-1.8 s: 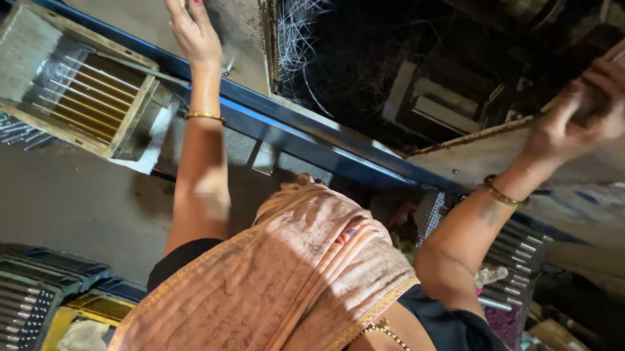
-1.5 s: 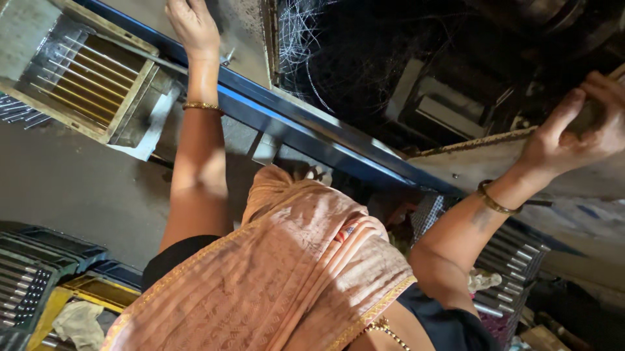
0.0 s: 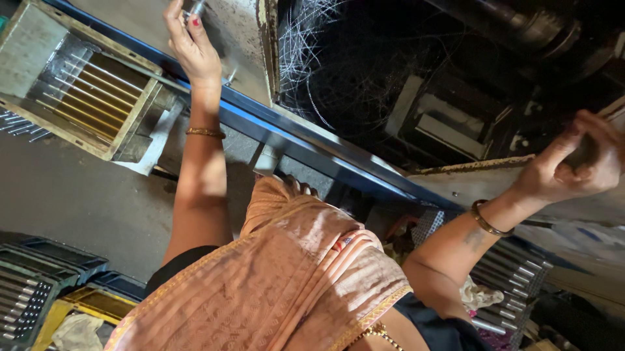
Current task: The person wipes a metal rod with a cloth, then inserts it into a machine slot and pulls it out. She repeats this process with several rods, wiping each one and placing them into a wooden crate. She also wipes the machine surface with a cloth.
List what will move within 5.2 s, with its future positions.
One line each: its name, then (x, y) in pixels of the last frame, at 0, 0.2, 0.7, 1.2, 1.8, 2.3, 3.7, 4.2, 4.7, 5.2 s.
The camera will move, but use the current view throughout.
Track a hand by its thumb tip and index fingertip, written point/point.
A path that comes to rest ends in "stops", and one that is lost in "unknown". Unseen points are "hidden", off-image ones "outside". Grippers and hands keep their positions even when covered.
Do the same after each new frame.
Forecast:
beige sliding machine door with metal handle: (151, 24) (151, 20) (145, 14) (146, 16) (144, 12) (144, 19) hidden (145, 24) (219, 35) (334, 73)
left hand: (193, 15)/outside (193, 16)/outside (193, 14)/outside (192, 12)/outside (195, 8)/outside (191, 2)/outside unknown
right hand: (579, 122)/(580, 118) (583, 122)/(577, 119) (578, 116)/(575, 114) (575, 117)/(570, 114) (574, 109)/(566, 110) (599, 156)/(588, 138) unknown

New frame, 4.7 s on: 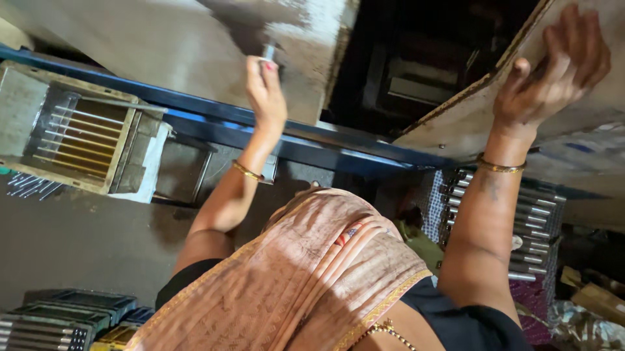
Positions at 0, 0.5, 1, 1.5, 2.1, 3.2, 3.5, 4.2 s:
beige sliding machine door with metal handle: (181, 49) (297, 58) (312, 62) (304, 80) (283, 88) stops
pink and cream rag: (516, 243) (516, 243) (516, 243) (516, 243) (516, 243) (485, 263) (490, 258) (492, 270)
left hand: (268, 63)/(271, 68) (389, 103)/(381, 102) (403, 108)/(396, 105) (383, 133)/(384, 106) (322, 171)/(359, 173) (416, 230)/(430, 236) (453, 241)/(462, 245) (461, 237)/(470, 244)
right hand: (524, 63)/(545, 31) (543, 113)/(602, 63) (524, 99)/(592, 52) (509, 119)/(572, 89) (437, 238)/(406, 203) (490, 259)/(492, 252) (481, 247)/(505, 242) (499, 323)/(500, 301)

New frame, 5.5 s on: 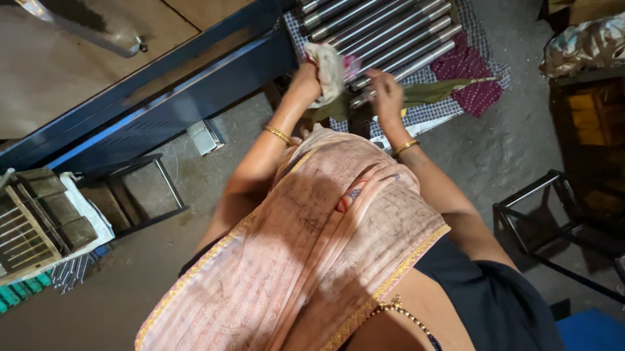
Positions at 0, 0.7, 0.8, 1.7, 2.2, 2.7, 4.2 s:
shiny hollow steel rod: (404, 73) (408, 77) (411, 80) (374, 18) (328, 68) (333, 73) (352, 28)
pink and cream rag: (328, 72) (341, 67) (344, 64) (383, 37) (329, 69) (301, 25) (383, 22)
left hand: (326, 68)/(328, 67) (324, 39)/(342, 34) (307, 43)/(335, 24) (411, 48)/(365, 14) (336, 34)/(317, 31) outside (383, 36)/(385, 28)
right hand: (371, 76)/(371, 76) (375, 85)/(368, 91) (380, 90)/(371, 92) (388, 96)/(395, 73) (353, 113)/(358, 92) (372, 120)/(364, 109) (491, 77)/(439, 35)

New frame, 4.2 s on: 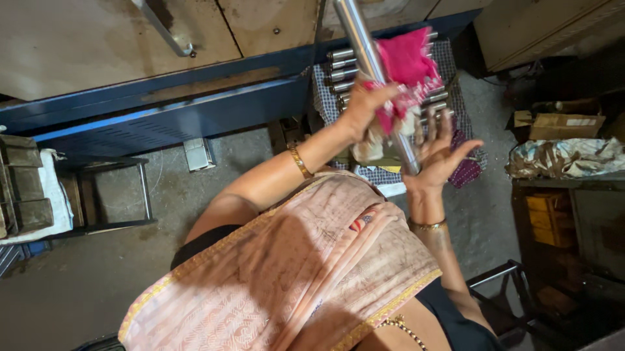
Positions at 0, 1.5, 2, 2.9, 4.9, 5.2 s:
shiny hollow steel rod: (376, 83) (345, 103) (278, 80) (293, 94) hidden hidden
pink and cream rag: (400, 86) (398, 165) (424, 141) (390, 95) stops
cleaning stick wrapped in olive green cloth: (386, 161) (386, 161) (386, 161) (404, 158) (373, 128) (365, 131)
left hand: (401, 93)/(402, 89) (357, 91)/(353, 102) (284, 73)/(283, 79) (305, 82)/(298, 91) unknown
right hand: (481, 144)/(442, 106) (390, 187)/(369, 148) (408, 147)/(410, 131) (425, 151)/(427, 158) (365, 120)/(366, 117) (371, 132)/(418, 72)

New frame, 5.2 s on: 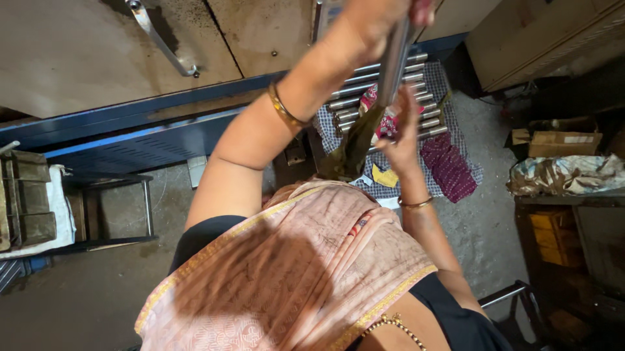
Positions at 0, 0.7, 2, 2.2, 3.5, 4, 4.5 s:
shiny hollow steel rod: hidden (400, 142) (221, 160) (237, 138) (163, 250) (163, 295) (145, 305)
cleaning stick wrapped in olive green cloth: (363, 137) (424, 124) (392, 162) (397, 162) (361, 166) stops
right hand: (370, 141)/(410, 87) (363, 153)/(378, 133) (459, 161)/(451, 158) (454, 144)/(445, 140) (201, 253)/(192, 249) (154, 319)/(134, 306) (132, 332)/(114, 318)

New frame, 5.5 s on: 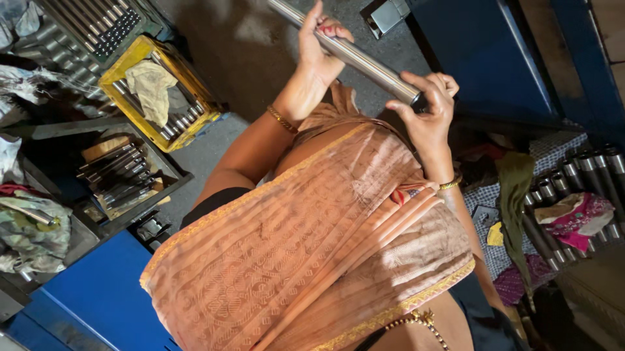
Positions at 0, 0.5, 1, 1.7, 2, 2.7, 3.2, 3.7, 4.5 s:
shiny hollow steel rod: (347, 53) (365, 88) (362, 91) (348, 37) (355, 9) (324, 44) (337, 13) outside outside
left hand: (317, 5)/(320, 25) (365, 55)/(376, 78) (361, 51)/(369, 69) outside/(345, 15) outside/(366, 3) outside outside outside outside/(250, 2)
right hand: (384, 107)/(405, 77) (345, 108)/(362, 78) (341, 121)/(357, 90) (384, 104)/(394, 74) (381, 100)/(390, 81) (380, 102)/(387, 92) (385, 77)/(396, 71) (372, 20)/(383, 29) outside

